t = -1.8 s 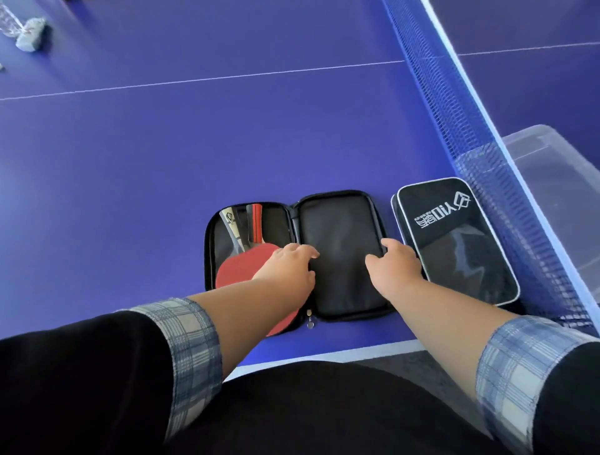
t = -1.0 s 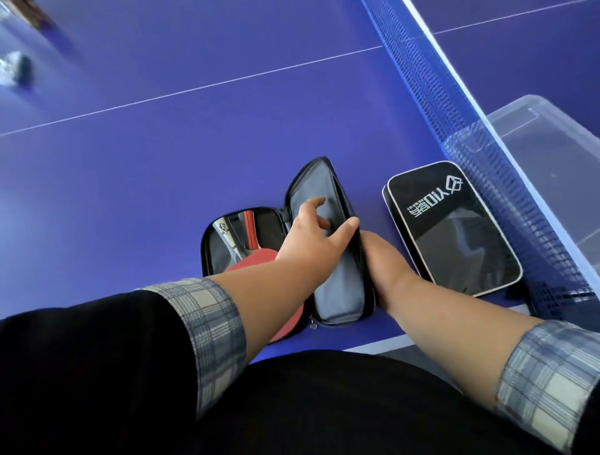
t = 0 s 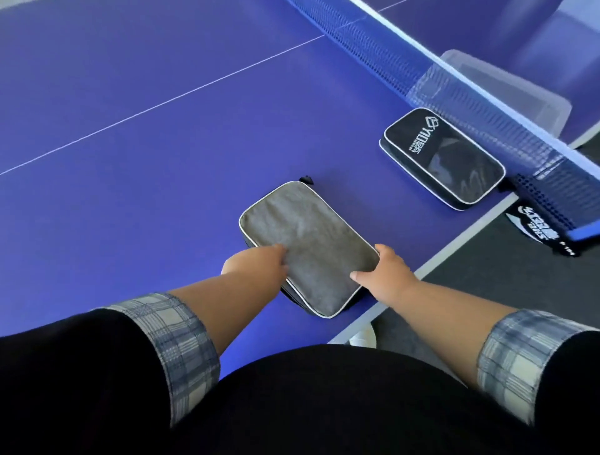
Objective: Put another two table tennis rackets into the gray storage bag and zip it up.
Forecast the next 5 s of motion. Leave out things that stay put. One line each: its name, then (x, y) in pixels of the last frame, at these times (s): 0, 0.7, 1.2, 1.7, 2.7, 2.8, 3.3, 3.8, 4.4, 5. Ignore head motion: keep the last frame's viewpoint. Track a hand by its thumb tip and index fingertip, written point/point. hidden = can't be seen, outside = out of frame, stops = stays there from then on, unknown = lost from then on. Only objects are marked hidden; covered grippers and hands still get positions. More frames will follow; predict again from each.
gray zippered storage bag: (307, 248) (303, 237) (323, 218) (316, 220) (312, 223) (312, 224) (314, 221) (308, 224) stops
left hand: (276, 266)/(281, 253) (323, 300)/(363, 256) (379, 234)/(367, 210) (358, 226)/(358, 204) (356, 226)/(356, 204) (356, 226)/(356, 204) (357, 225)/(356, 205) (358, 224)/(357, 202) (368, 278)/(369, 296) (357, 282)/(360, 288)
right hand: (351, 273)/(374, 249) (375, 253)/(369, 245) (375, 207)/(370, 194) (361, 197)/(351, 197) (365, 192)/(360, 198) (371, 194)/(365, 202) (383, 260)/(392, 266) (372, 275)/(367, 280) (369, 285)/(365, 291) (319, 240)/(311, 221)

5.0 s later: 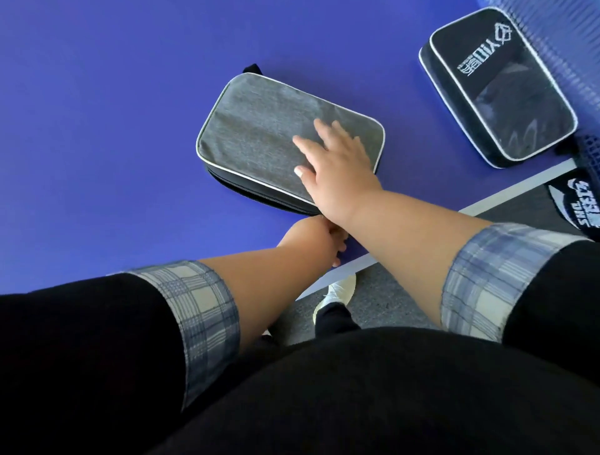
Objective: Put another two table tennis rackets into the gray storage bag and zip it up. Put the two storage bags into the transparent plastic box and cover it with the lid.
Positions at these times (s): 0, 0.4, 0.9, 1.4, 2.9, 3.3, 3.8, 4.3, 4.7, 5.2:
gray zippered storage bag: (289, 144) (290, 143) (288, 146) (285, 140) (291, 151) (319, 155) (445, 118) (527, 71) (507, 90) (505, 93)
left hand: (341, 229)/(343, 237) (270, 203)/(262, 217) (229, 185)/(226, 200) (197, 161)/(188, 172) (232, 124)/(225, 127) (260, 103)/(250, 90) (394, 25)/(377, 15) outside (483, 18)/(472, 17) (500, 26)/(457, 50)
right hand: (304, 167)/(300, 140) (300, 174)/(300, 141) (256, 129)/(267, 106) (248, 141)/(258, 108) (348, 151)/(381, 145) (380, 174)/(396, 173) (500, 156)/(525, 155) (573, 105)/(565, 131) (545, 124)/(538, 150) (576, 115)/(532, 135)

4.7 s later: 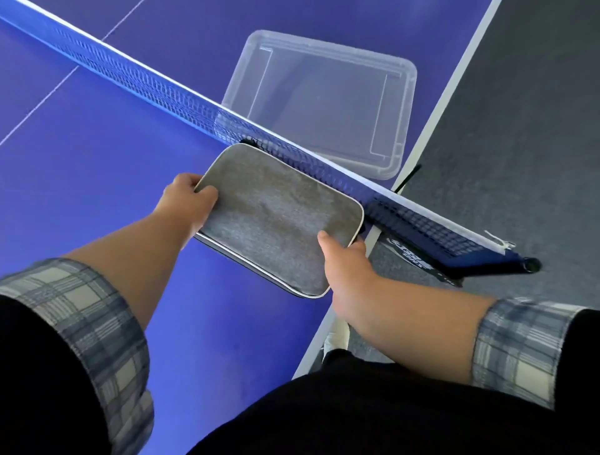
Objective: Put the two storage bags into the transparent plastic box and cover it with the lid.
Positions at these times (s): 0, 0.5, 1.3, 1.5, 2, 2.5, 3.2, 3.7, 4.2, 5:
gray zippered storage bag: (277, 220) (260, 256) outside outside outside outside outside outside outside outside
black storage bag with white logo: hidden hidden (599, 283) outside outside outside outside outside outside hidden
left hand: (211, 188)/(208, 181) (208, 227)/(205, 232) outside outside outside outside outside outside outside outside
right hand: (323, 232)/(343, 235) (323, 246)/(314, 259) outside outside outside outside outside outside outside outside

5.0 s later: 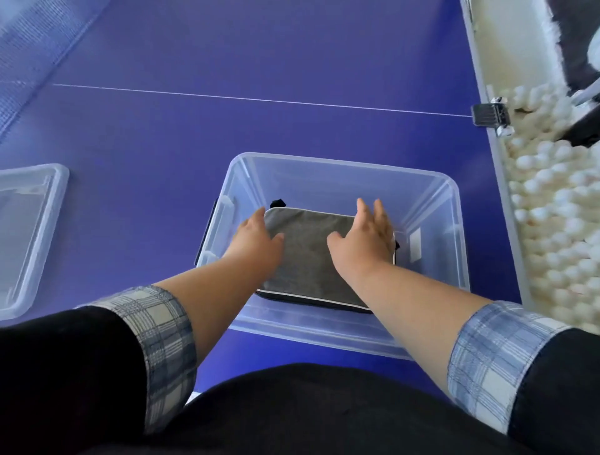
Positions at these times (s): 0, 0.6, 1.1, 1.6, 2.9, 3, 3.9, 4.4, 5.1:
transparent plastic lid: (21, 239) (21, 239) (21, 239) (1, 242) (103, 176) (134, 178) (306, 248) (332, 259) (324, 246)
left hand: (279, 231)/(259, 206) (24, 230)/(17, 200) outside outside (67, 267)/(80, 238) (106, 278)/(121, 248) (424, 323)/(423, 299) (517, 318)/(495, 272) (449, 277)/(471, 243)
right hand: (337, 230)/(363, 199) (69, 206)/(103, 175) outside/(27, 265) (1, 276)/(46, 270) (146, 215)/(158, 208) (187, 225)/(197, 217) (437, 267)/(419, 261) (491, 228)/(480, 216) (459, 215)/(477, 198)

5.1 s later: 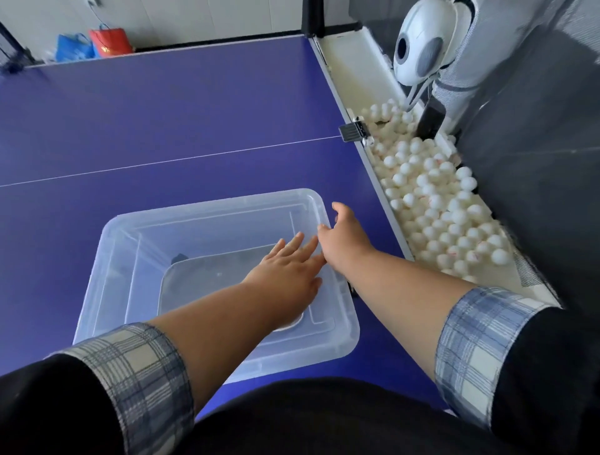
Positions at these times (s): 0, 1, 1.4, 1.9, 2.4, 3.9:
left hand: (320, 275)/(331, 240) (315, 283)/(336, 248) (324, 281)/(332, 247) (305, 299)/(307, 261) (127, 319)/(79, 290) (122, 299)/(100, 267)
right hand: (321, 219)/(335, 202) (305, 242)/(330, 237) (307, 241)/(339, 237) (296, 253)/(327, 229) (156, 296)/(169, 254) (157, 291)/(174, 248)

